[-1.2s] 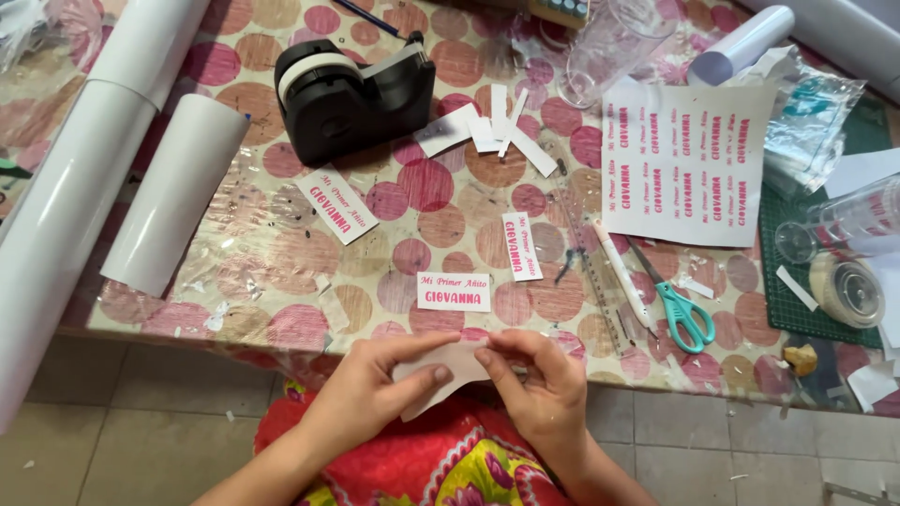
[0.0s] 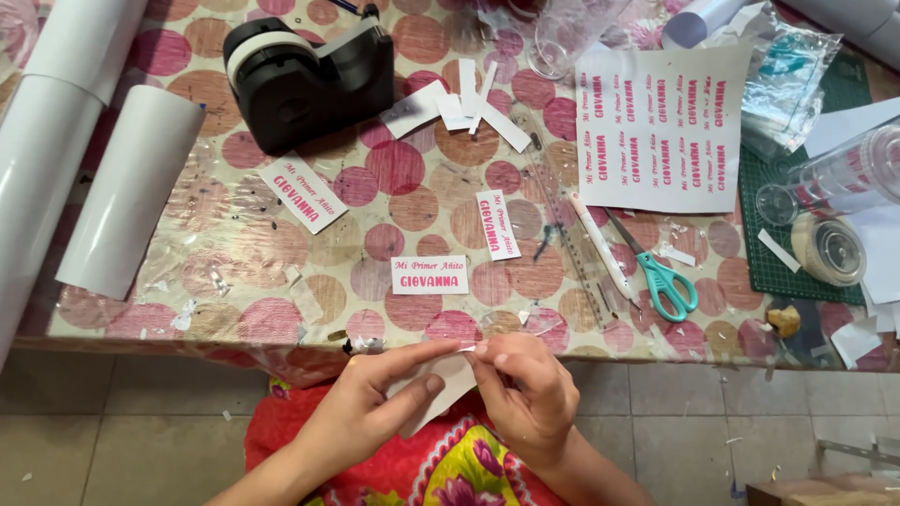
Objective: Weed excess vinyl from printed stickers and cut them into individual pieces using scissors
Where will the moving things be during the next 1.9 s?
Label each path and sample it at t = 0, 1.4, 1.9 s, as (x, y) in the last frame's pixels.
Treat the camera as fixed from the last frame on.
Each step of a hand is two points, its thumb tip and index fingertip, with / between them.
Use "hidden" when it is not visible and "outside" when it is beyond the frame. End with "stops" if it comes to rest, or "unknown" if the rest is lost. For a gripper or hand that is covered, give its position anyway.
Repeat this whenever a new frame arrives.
left hand: (443, 382)/(467, 345) (424, 359)/(440, 332) (430, 376)/(454, 348)

